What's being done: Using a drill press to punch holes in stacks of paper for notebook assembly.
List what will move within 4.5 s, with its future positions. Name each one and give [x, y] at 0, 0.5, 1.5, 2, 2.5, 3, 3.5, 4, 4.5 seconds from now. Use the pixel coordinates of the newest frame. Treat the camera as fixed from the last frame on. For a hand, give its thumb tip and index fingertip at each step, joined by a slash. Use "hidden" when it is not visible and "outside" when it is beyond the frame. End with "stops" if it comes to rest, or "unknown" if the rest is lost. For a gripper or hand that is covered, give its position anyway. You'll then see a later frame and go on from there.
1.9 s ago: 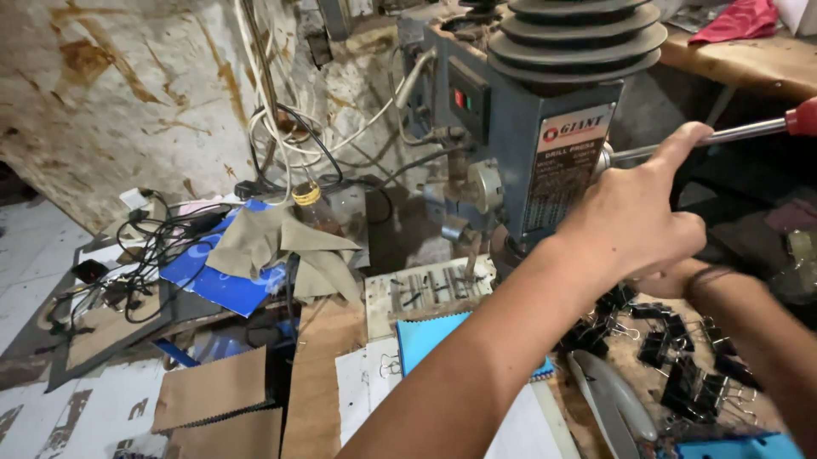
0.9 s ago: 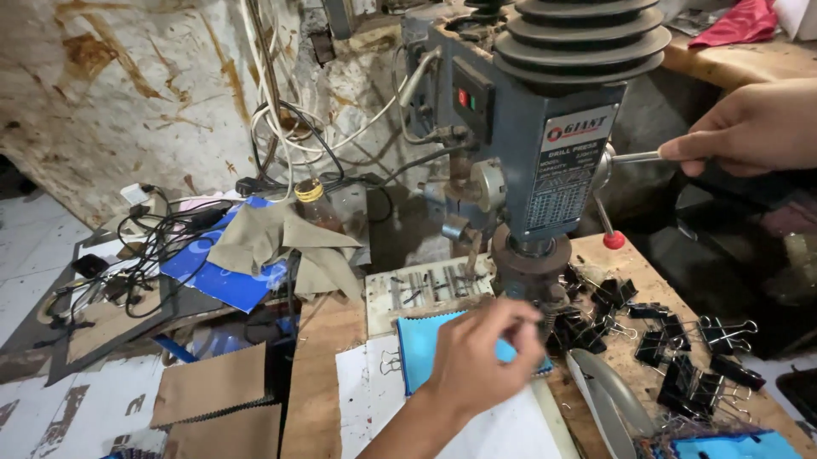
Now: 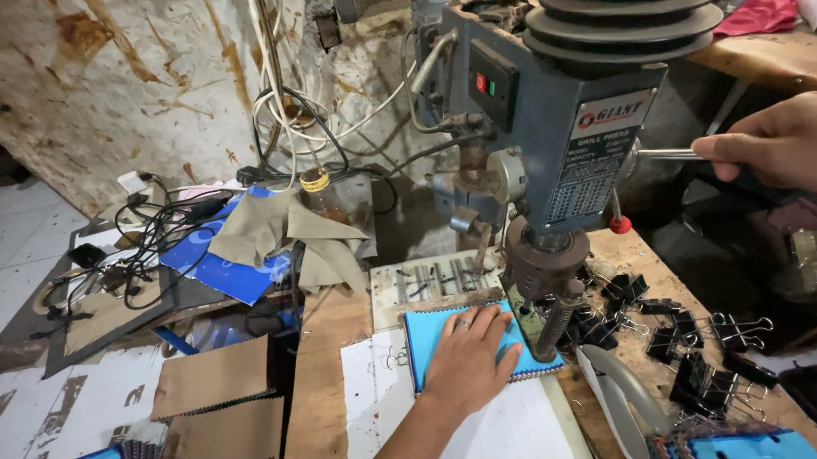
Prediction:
three-spoke drill press feed handle with red knobs: [666, 154] [664, 156] [664, 161] [662, 165] [665, 168] [662, 170] [661, 173] stops
right hand: [693, 140]/[732, 181] [688, 144]/[731, 188] [688, 150]/[732, 197] [686, 160]/[723, 204] [692, 168]/[731, 210] [686, 173]/[722, 218] [686, 176]/[715, 222] [686, 178]/[716, 228] [685, 184]/[711, 233]

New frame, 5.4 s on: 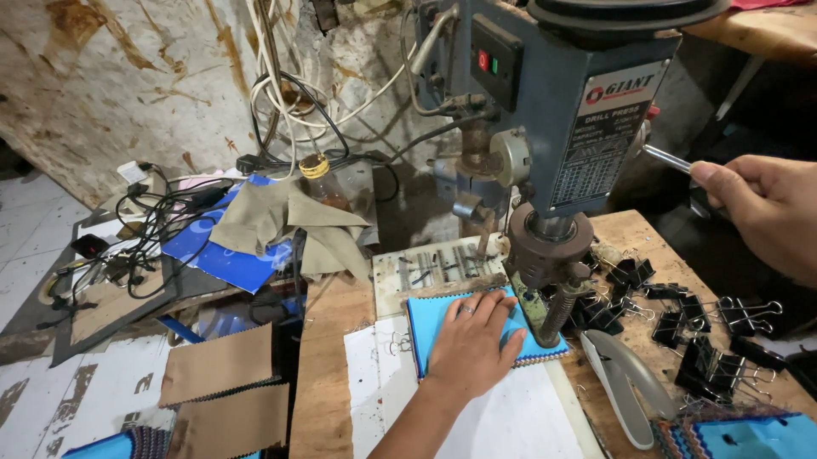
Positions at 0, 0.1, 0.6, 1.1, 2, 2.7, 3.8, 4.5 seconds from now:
three-spoke drill press feed handle with red knobs: [668, 158] [668, 158] [668, 159] [669, 159] [669, 161] [666, 164] [664, 170] [666, 175]
right hand: [695, 165]/[717, 217] [696, 164]/[717, 216] [694, 166]/[716, 218] [679, 176]/[697, 220] [684, 175]/[712, 221] [682, 180]/[705, 219] [675, 185]/[690, 212] [670, 196]/[691, 222]

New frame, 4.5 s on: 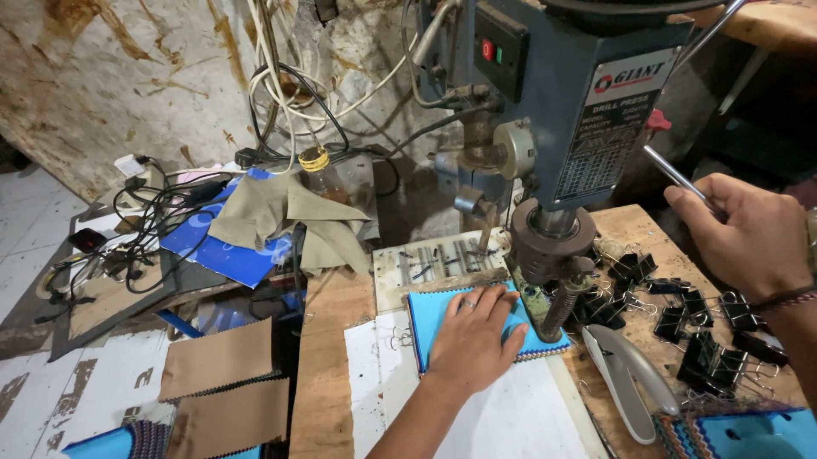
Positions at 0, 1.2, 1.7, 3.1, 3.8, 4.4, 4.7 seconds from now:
three-spoke drill press feed handle with red knobs: [669, 170] [665, 176] [661, 173] [656, 177] [654, 176] stops
right hand: [673, 190]/[693, 217] [666, 189]/[677, 220] [662, 202]/[699, 234] [659, 200]/[683, 236] [658, 197]/[678, 238] stops

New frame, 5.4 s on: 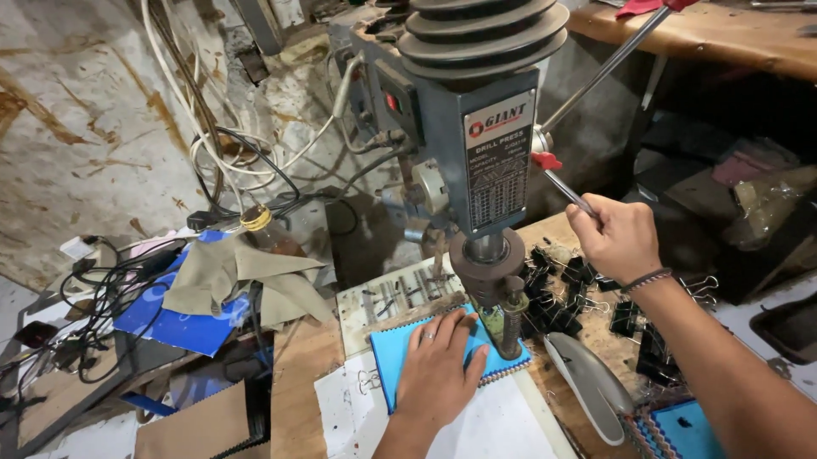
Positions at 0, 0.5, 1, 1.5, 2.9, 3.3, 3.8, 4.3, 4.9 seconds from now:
right hand: [574, 206]/[598, 239] [573, 206]/[595, 238] [571, 207]/[592, 238] [571, 206]/[591, 238] [565, 205]/[586, 236] [563, 202]/[582, 235] [556, 196]/[578, 232] [555, 193]/[573, 231] [553, 192]/[569, 227]

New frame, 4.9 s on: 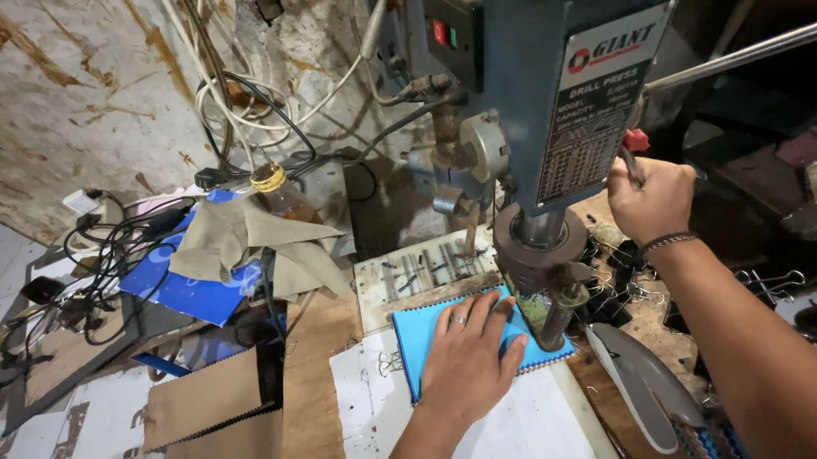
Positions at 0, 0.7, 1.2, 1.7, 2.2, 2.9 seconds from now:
three-spoke drill press feed handle with red knobs: [631, 156] [625, 143] [689, 92] [651, 128] [638, 108] [638, 108]
clipped stack of zigzag-edged sheets with blue and green faces: [481, 342] [480, 344] [479, 339] [484, 344] [481, 343] [463, 330]
left hand: [524, 336]/[511, 305] [524, 337]/[509, 307] [521, 336]/[509, 301] [527, 334]/[509, 301] [487, 380]/[474, 343] [419, 399]/[442, 351]
right hand: [615, 160]/[632, 204] [606, 167]/[622, 189] [748, 76]/[771, 74] [670, 48]/[689, 4] [705, 247]/[680, 233] [532, 355]/[527, 343]

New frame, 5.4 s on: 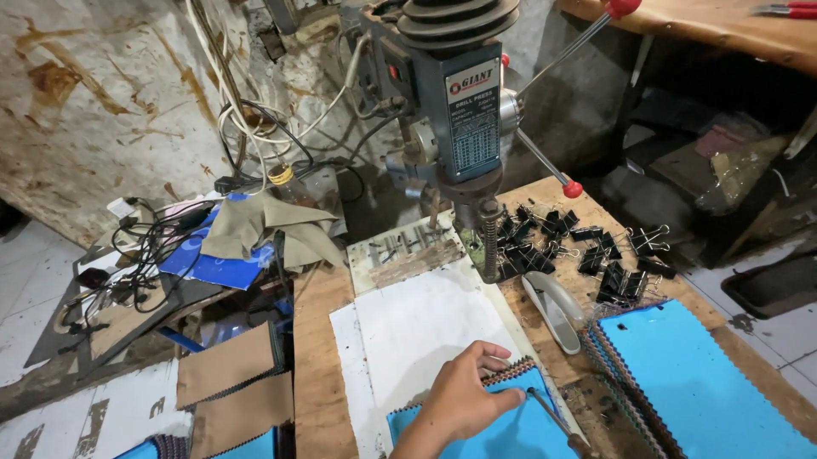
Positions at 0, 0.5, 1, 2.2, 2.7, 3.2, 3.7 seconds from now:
clipped stack of zigzag-edged sheets with blue and green faces: [492, 423] [494, 422] [493, 417] [481, 424] [464, 410] [484, 444] [481, 453]
left hand: [523, 390]/[509, 357] [526, 390]/[510, 359] [520, 383]/[507, 354] [431, 442]/[410, 426] [411, 442]/[388, 398] outside [433, 431]/[414, 441]

